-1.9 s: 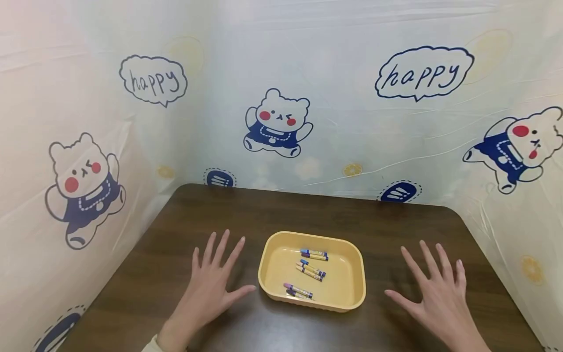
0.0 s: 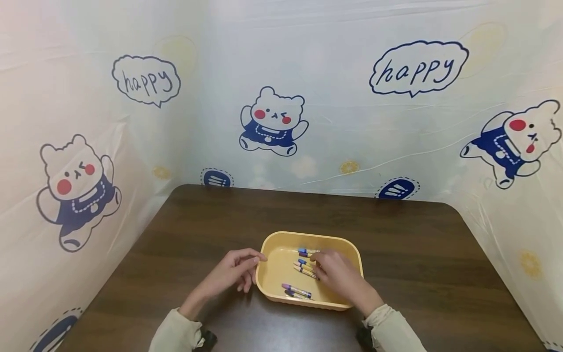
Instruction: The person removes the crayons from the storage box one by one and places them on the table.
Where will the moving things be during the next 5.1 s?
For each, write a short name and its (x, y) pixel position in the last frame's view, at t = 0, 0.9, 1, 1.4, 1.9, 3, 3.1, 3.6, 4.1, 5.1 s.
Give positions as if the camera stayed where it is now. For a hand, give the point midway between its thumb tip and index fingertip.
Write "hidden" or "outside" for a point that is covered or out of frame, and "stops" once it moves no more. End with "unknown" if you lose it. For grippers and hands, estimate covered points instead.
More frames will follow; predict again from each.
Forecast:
pale pink crayon: (306, 268) (312, 269) (313, 268) (320, 265) (333, 254) (371, 261) (375, 264) (381, 267) (377, 274) (376, 280)
right hand: (304, 266) (314, 274) (314, 271) (317, 265) (328, 259) (363, 270) (367, 274) (374, 277) (371, 285) (370, 288)

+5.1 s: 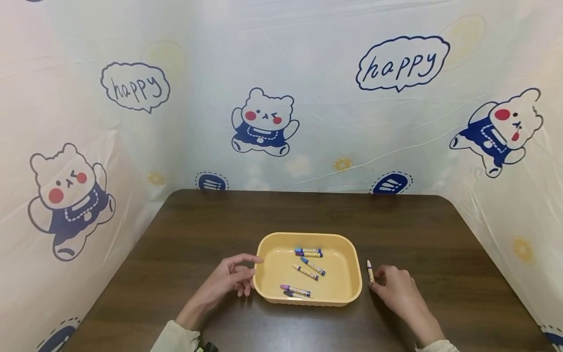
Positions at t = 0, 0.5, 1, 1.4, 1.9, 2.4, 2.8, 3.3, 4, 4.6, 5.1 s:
blue crayon: (312, 266) (312, 266) (312, 266) (312, 266) (312, 266) (312, 268) (309, 259) (313, 253) (353, 254) (377, 267) (375, 274)
right hand: (366, 283) (360, 273) (338, 259) (317, 260) (307, 265) (310, 272) (307, 266) (307, 258) (346, 261) (369, 274) (369, 281)

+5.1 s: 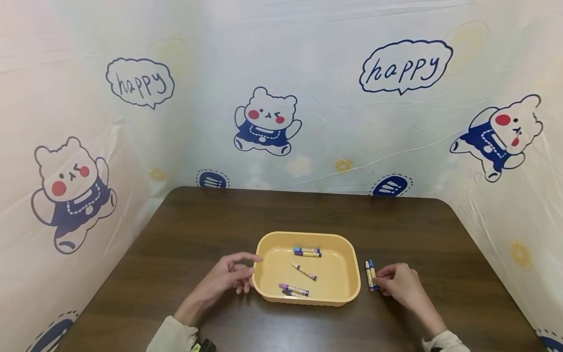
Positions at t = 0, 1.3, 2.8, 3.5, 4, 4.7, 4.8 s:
light purple crayon: (294, 289) (294, 289) (294, 289) (298, 288) (297, 281) (301, 262) (303, 259)
right hand: (367, 281) (366, 278) (292, 283) (299, 287) (298, 282) (301, 267) (303, 262)

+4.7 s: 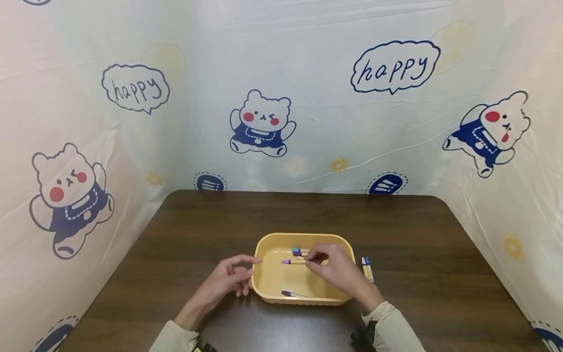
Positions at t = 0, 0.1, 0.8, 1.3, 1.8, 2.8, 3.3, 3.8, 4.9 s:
light purple crayon: (297, 261) (300, 258) (329, 236) (372, 240) (384, 263) (374, 272) stops
right hand: (298, 265) (300, 261) (330, 240) (372, 247) (383, 267) (369, 277) (369, 279) (363, 265) (308, 265)

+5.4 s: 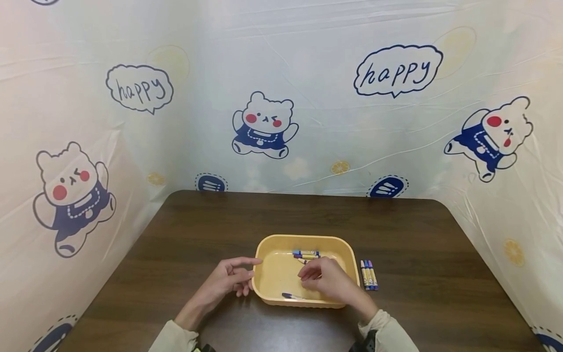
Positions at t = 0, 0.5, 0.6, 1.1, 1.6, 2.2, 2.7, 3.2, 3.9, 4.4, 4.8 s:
dark violet crayon: (295, 296) (295, 296) (296, 295) (301, 286) (306, 277) (311, 256) (326, 249) (355, 254) (377, 269) (377, 274) (376, 275)
right hand: (293, 283) (288, 295) (289, 296) (294, 298) (296, 276) (302, 255) (317, 245) (347, 252) (369, 266) (370, 273) (371, 275)

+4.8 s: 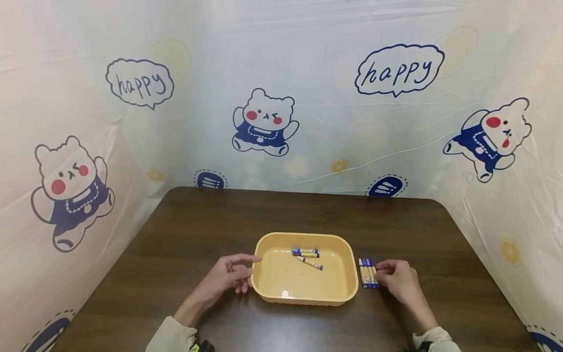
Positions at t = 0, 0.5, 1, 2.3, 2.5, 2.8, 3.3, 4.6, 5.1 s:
cream crayon: (311, 263) (311, 263) (311, 263) (311, 263) (311, 263) (311, 263) (307, 263) (310, 252) (313, 246)
right hand: (369, 274) (369, 271) (366, 259) (311, 248) (305, 255) (303, 259) (300, 267) (303, 256) (306, 249)

